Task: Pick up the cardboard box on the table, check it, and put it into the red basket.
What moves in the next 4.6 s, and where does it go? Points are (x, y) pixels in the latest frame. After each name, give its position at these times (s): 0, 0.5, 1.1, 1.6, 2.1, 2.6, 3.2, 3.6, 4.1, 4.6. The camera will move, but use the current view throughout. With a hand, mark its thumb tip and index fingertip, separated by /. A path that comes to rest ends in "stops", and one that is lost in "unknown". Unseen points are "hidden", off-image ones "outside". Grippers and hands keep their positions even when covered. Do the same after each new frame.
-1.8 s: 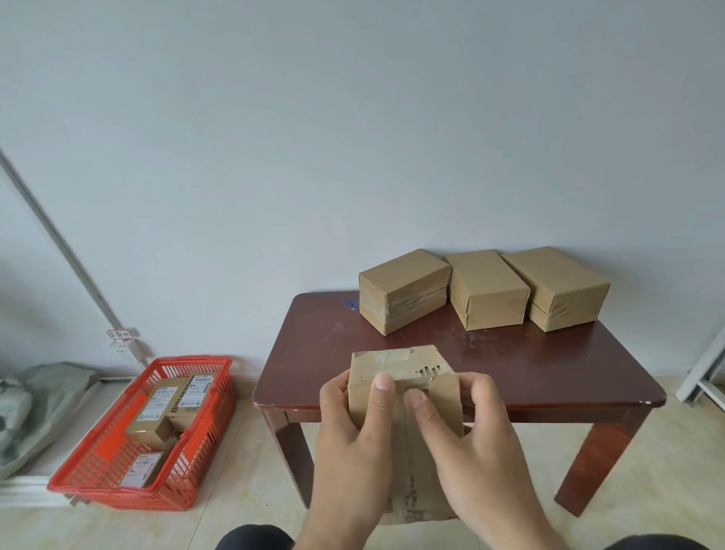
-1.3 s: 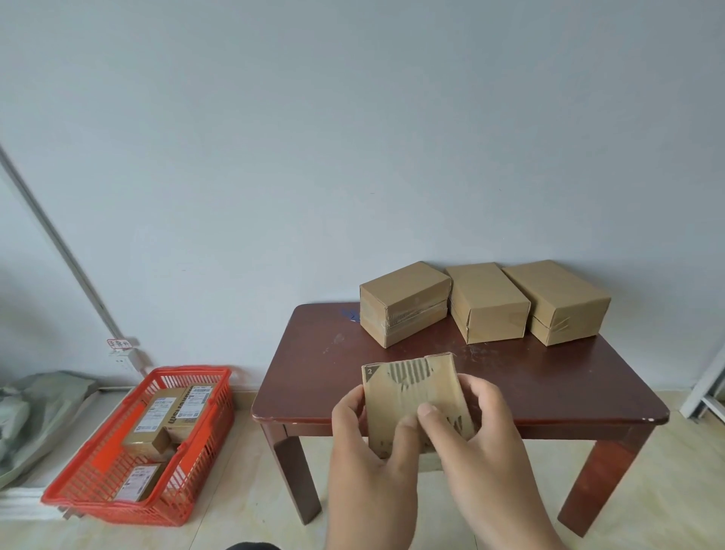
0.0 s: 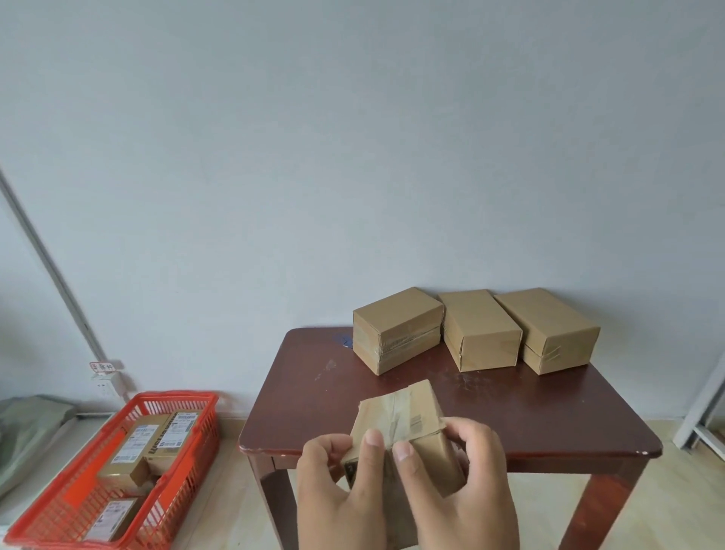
small cardboard box with white label and red print: (401, 448) (399, 425) (302, 440) (214, 374) (170, 312) (98, 343) (69, 393) (123, 450) (150, 480) (150, 483)
left hand: (382, 438)/(361, 447) (385, 457)/(373, 428) (278, 500)/(290, 438) (189, 395)/(194, 381) (147, 327)/(150, 301) (67, 355)/(77, 334) (41, 405)/(53, 378) (95, 464)/(104, 457) (121, 499)/(130, 490) (106, 431)/(115, 427)
right hand: (390, 462)/(422, 431) (374, 459)/(391, 440) (324, 476)/(347, 420) (228, 385)/(233, 368) (187, 323)/(186, 312) (103, 360)/(104, 350) (62, 415)/(70, 405) (119, 469)/(122, 460) (132, 495)/(148, 495) (120, 434)/(123, 434)

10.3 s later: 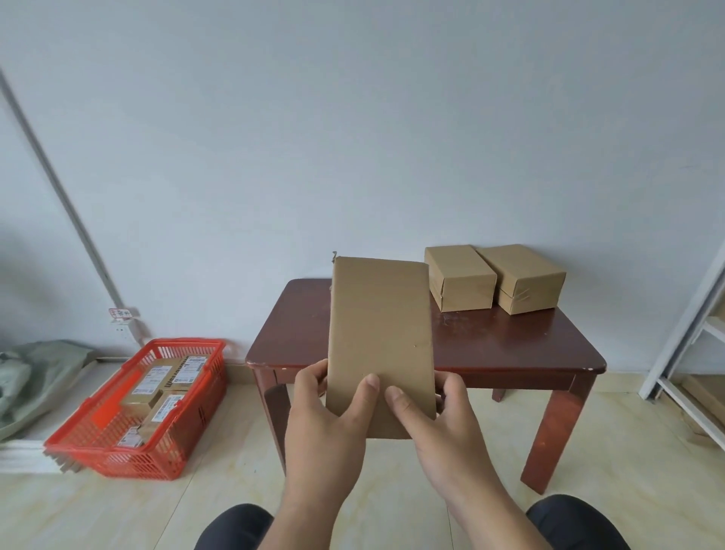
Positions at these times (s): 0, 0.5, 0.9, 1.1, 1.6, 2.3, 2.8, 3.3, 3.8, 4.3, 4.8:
long cardboard box with handwritten label: (381, 345) (380, 353) (384, 356) (378, 362) (384, 374) (389, 391) (393, 371) (390, 328) (384, 311) (377, 310) (370, 304)
left hand: (374, 379)/(343, 363) (376, 375)/(353, 355) (386, 384)/(346, 361) (378, 365)/(340, 350) (374, 363)/(346, 359) (378, 364)/(347, 354) (385, 324)/(357, 314) (374, 277)/(348, 283) (376, 264)/(349, 267) (372, 263)/(347, 272) (366, 280)/(343, 271)
right hand: (388, 394)/(409, 377) (391, 382)/(405, 360) (398, 368)/(413, 368) (390, 379)/(411, 369) (395, 370)/(404, 369) (401, 367)/(413, 345) (401, 323)/(419, 337) (394, 266)/(411, 276) (389, 263)/(402, 288) (383, 252)/(396, 280) (376, 278)/(391, 288)

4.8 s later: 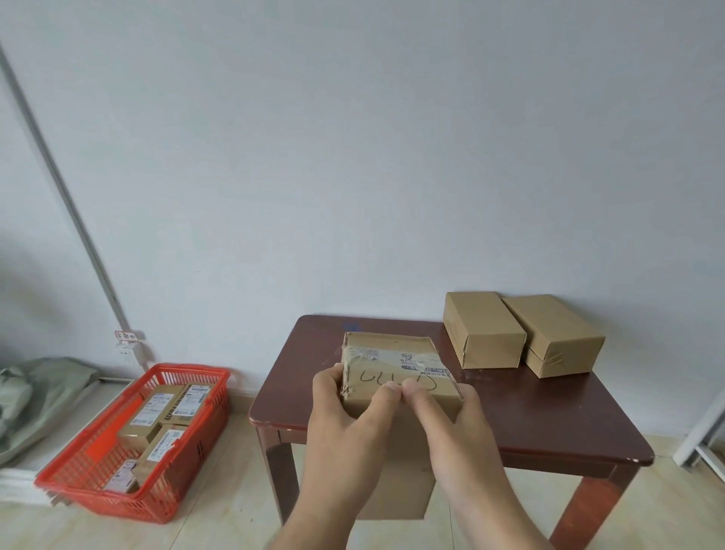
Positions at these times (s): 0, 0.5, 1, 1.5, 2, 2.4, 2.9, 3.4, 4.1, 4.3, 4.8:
long cardboard box with handwritten label: (398, 414) (398, 383) (396, 393) (395, 401) (392, 407) (396, 394) (395, 409) (380, 408) (370, 375) (363, 367) (365, 366)
left hand: (394, 386)/(366, 369) (394, 403)/(360, 354) (386, 403)/(357, 372) (389, 398)/(361, 377) (380, 381)/(352, 361) (378, 370)/(355, 354) (385, 374)/(375, 367) (377, 380)/(350, 369) (371, 382)/(344, 359) (359, 377)/(337, 356) (362, 383)/(330, 362)
right hand: (405, 381)/(421, 387) (402, 391)/(432, 368) (397, 402)/(426, 369) (395, 402)/(430, 379) (397, 389)/(420, 359) (404, 371)/(426, 361) (407, 365)/(425, 365) (393, 365)/(416, 376) (380, 382)/(402, 359) (376, 396)/(400, 369) (369, 396)/(383, 368)

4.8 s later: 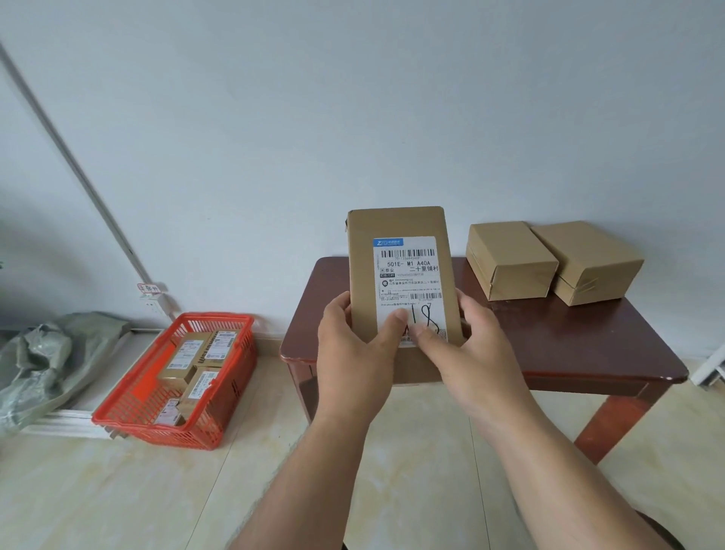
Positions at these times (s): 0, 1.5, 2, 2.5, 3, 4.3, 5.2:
long cardboard box with handwritten label: (403, 293) (407, 335) (418, 347) (424, 350) (411, 329) (403, 330) (410, 338)
left hand: (402, 310)/(365, 292) (404, 289)/(385, 286) (413, 289)/(385, 294) (421, 292)/(385, 285) (403, 315)/(374, 297) (397, 322)/(368, 298) (405, 318)/(370, 299)
right hand: (410, 322)/(423, 293) (419, 304)/(434, 316) (435, 295)/(442, 302) (439, 285)/(449, 304) (424, 300)/(431, 308) (413, 327)/(436, 305) (423, 304)/(448, 307)

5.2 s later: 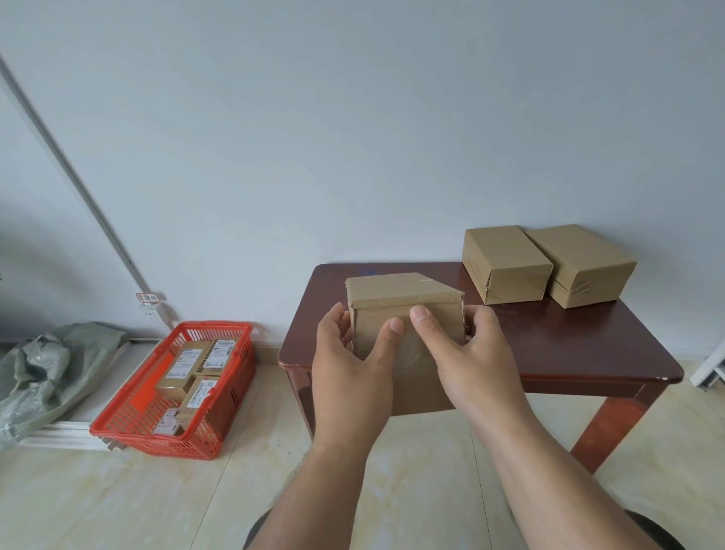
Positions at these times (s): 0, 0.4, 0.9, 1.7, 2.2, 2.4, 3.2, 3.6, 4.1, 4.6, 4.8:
long cardboard box with handwritten label: (404, 340) (399, 336) (397, 320) (392, 317) (394, 325) (390, 328) (401, 347) (403, 353) (397, 366) (398, 366) (399, 350)
left hand: (399, 321)/(364, 303) (392, 300)/(371, 303) (399, 333)/(365, 315) (390, 330)/(353, 315) (394, 320)/(355, 303) (383, 313)/(349, 309) (395, 320)/(358, 300) (396, 308)/(366, 290) (390, 308)/(356, 314) (372, 297)/(362, 308) (379, 323)/(362, 312)
right hand: (416, 306)/(441, 309) (411, 303)/(427, 305) (412, 323)/(434, 309) (398, 320)/(423, 302) (405, 318)/(428, 319) (403, 323)/(428, 323) (412, 298)/(425, 316) (407, 301)/(425, 296) (406, 298)/(421, 309) (417, 293)/(426, 320) (417, 302)/(424, 315)

